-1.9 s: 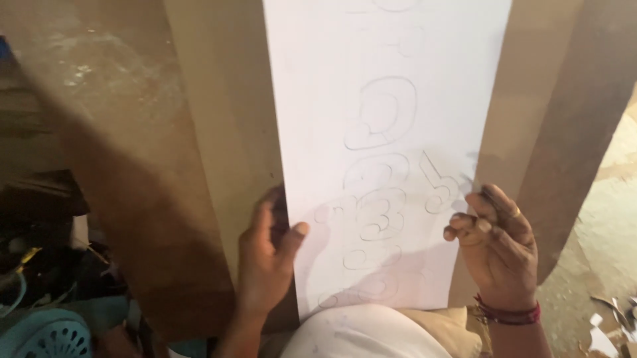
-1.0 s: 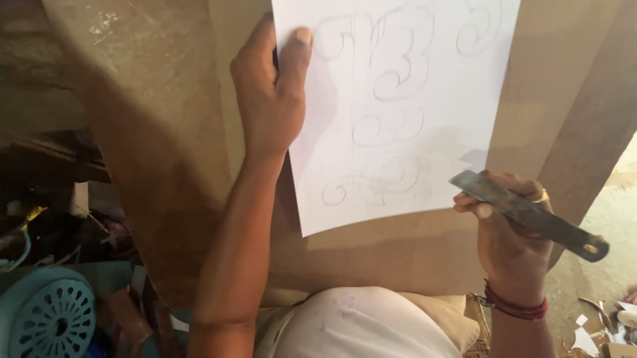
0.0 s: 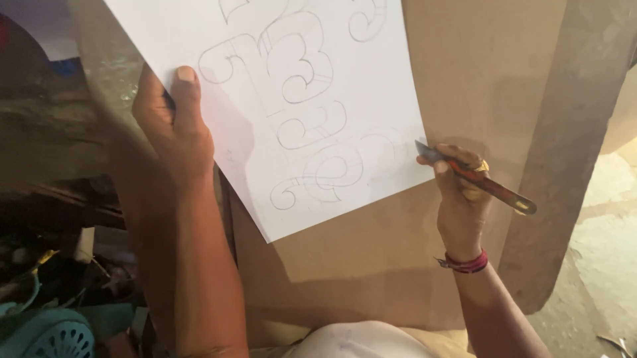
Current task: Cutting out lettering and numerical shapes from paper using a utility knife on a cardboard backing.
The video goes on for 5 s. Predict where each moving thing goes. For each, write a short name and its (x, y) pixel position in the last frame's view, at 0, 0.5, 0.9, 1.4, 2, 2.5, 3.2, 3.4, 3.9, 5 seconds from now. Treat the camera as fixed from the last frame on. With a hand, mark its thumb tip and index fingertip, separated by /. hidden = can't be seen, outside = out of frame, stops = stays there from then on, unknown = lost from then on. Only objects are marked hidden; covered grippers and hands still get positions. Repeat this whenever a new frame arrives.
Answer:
white paper sheet with pencilled lettering: (289, 94) (280, 45) (277, 19) (307, 66) (301, 110) (281, 108) (283, 126) (303, 144) stops
black and red utility knife: (478, 179) (463, 184) (467, 207) (457, 212) (446, 195) (443, 184) (375, 87) (369, 78) (361, 77) hidden
left hand: (183, 71)/(198, 89) (187, 36)/(179, 38) (202, 77)/(132, 26) (211, 53)/(173, 3) (356, 217)/(336, 151) (324, 197)/(310, 138) (337, 174)/(305, 113) (337, 174)/(303, 111) (334, 171)/(302, 112) (332, 166)/(295, 106)
right hand: (434, 167)/(440, 152) (428, 167)/(426, 153) (432, 193)/(432, 178) (421, 199)/(421, 181) (415, 183)/(419, 161) (413, 170)/(413, 153) (340, 103)/(337, 97) (334, 107)/(330, 98) (333, 104)/(330, 103) (353, 100)/(347, 99)

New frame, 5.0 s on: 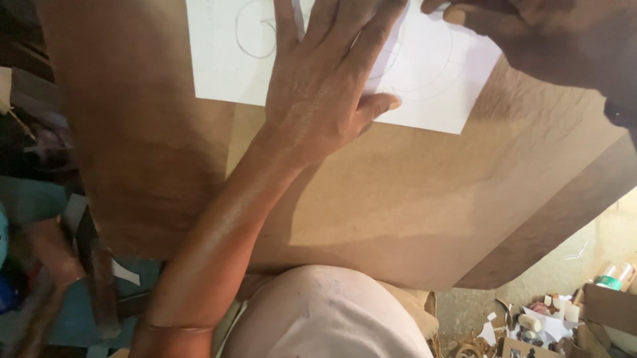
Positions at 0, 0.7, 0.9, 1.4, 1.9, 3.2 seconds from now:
white paper sheet with pencilled lettering: (383, 55) (383, 55) (383, 55) (383, 55) (394, 59) (394, 63)
black and red utility knife: hidden hidden hidden (441, 17) (449, 16) (480, 25)
left hand: (395, 106)/outside (393, 110)/outside (394, 110)/outside (398, 115)/(397, 2) (399, 114)/(402, 3) (400, 118)/(403, 10)
right hand: (455, 18)/(440, 13) (462, 17)/(447, 15) (465, 19)/(450, 17) (465, 22)/(443, 14) (473, 27)/(451, 17) (493, 32)/(478, 25)

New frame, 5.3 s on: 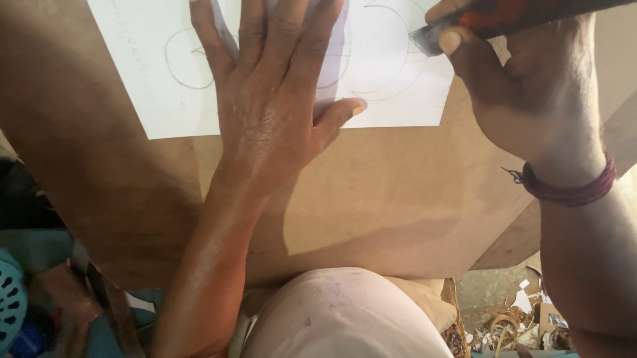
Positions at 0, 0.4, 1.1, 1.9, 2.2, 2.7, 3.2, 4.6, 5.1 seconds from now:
white paper sheet with pencilled lettering: (336, 58) (335, 59) (335, 59) (329, 65) (330, 68) (330, 68) (330, 68) (305, 64) (304, 67)
black and red utility knife: (513, 12) (523, 23) (531, 34) (516, 54) (515, 51) (525, 22) (531, 34) (385, 1) (374, 27)
left hand: (356, 113)/outside (360, 113)/outside (359, 114)/outside (352, 108)/(321, 2) (352, 104)/(321, 11) (346, 105)/(322, 15) (353, 103)/(323, 17) (327, 112)/(296, 19) (328, 111)/(291, 12)
right hand: (560, 50)/(559, 50) (463, 57)/(455, 55) (468, 71)/(451, 56) (468, 48)/(457, 54) (459, 39)/(447, 33) (453, 37)/(428, 33) (471, 39)/(449, 37) (334, 49)/(328, 38) (324, 54)/(308, 37)

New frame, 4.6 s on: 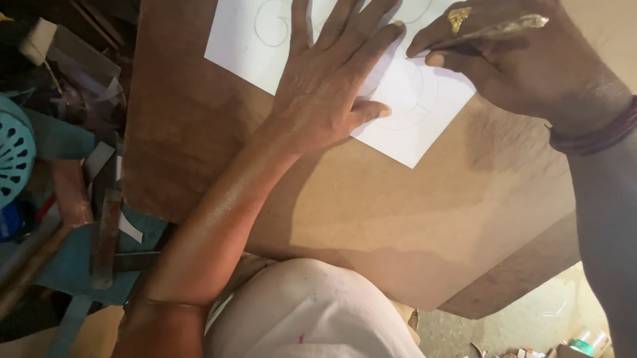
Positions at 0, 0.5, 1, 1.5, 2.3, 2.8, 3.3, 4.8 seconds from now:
black and red utility knife: (480, 36) (463, 53) (457, 29) (450, 31) (443, 40) (448, 42) (469, 45) (517, 67)
left hand: (386, 115)/(396, 31) (387, 114)/(395, 24) (389, 114)/(397, 20) (391, 113)/(399, 24) (395, 114)/(404, 13) (392, 114)/(404, 14) (393, 117)/(407, 16) (400, 117)/(415, 19)
right hand: (426, 60)/(422, 50) (415, 61)/(407, 45) (421, 50)/(415, 38) (426, 54)/(420, 42) (441, 49)/(429, 46) (446, 47)/(436, 46) (463, 57)/(451, 50) (481, 84)/(481, 82)

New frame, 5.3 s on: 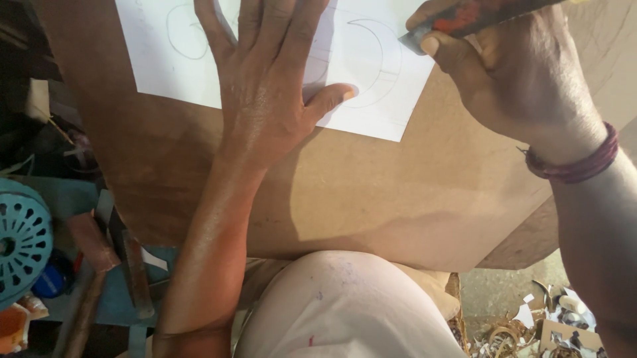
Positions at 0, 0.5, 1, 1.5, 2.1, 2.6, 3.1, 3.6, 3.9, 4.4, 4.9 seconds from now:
white paper sheet with pencilled lettering: (323, 55) (323, 56) (324, 54) (327, 52) (332, 51) (337, 51) (344, 45) (342, 26) (342, 26) (342, 26) outside
black and red utility knife: (483, 12) (502, 20) (515, 25) (519, 37) (521, 53) (522, 71) (528, 80) (537, 71) (526, 82) (503, 104) (487, 133)
small curved white paper cutout: hidden hidden hidden hidden hidden hidden (401, 39) (401, 39) (396, 45) (369, 56) (316, 268)
left hand: (357, 94)/outside (355, 97)/outside (358, 91)/outside (352, 95)/outside (358, 88)/outside (369, 89)/outside (358, 97)/outside (357, 95)/outside (358, 98)/outside (357, 103)/(335, 2) (229, 73)/outside
right hand: (450, 47)/(431, 40) (453, 57)/(434, 43) (454, 60)/(440, 46) (458, 68)/(446, 52) (462, 73)/(445, 63) (460, 81)/(446, 73) (463, 87)/(450, 74) (455, 85)/(445, 70) (448, 86)/(440, 76) (445, 89)/(443, 73) (442, 102)/(446, 83)

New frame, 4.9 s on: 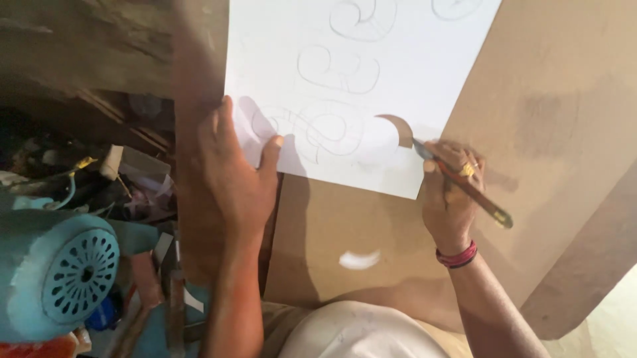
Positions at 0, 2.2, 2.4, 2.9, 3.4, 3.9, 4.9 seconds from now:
white paper sheet with pencilled lettering: (348, 80) hidden (521, 134) stops
black and red utility knife: (463, 183) (462, 206) (468, 207) (496, 130) (492, 118) (495, 118) (487, 121)
right hand: (428, 161)/(428, 148) (421, 188)/(420, 173) (424, 190)/(422, 176) (436, 128)/(436, 121) (433, 112)/(429, 111) (435, 108)/(438, 97) (424, 113)/(409, 118)

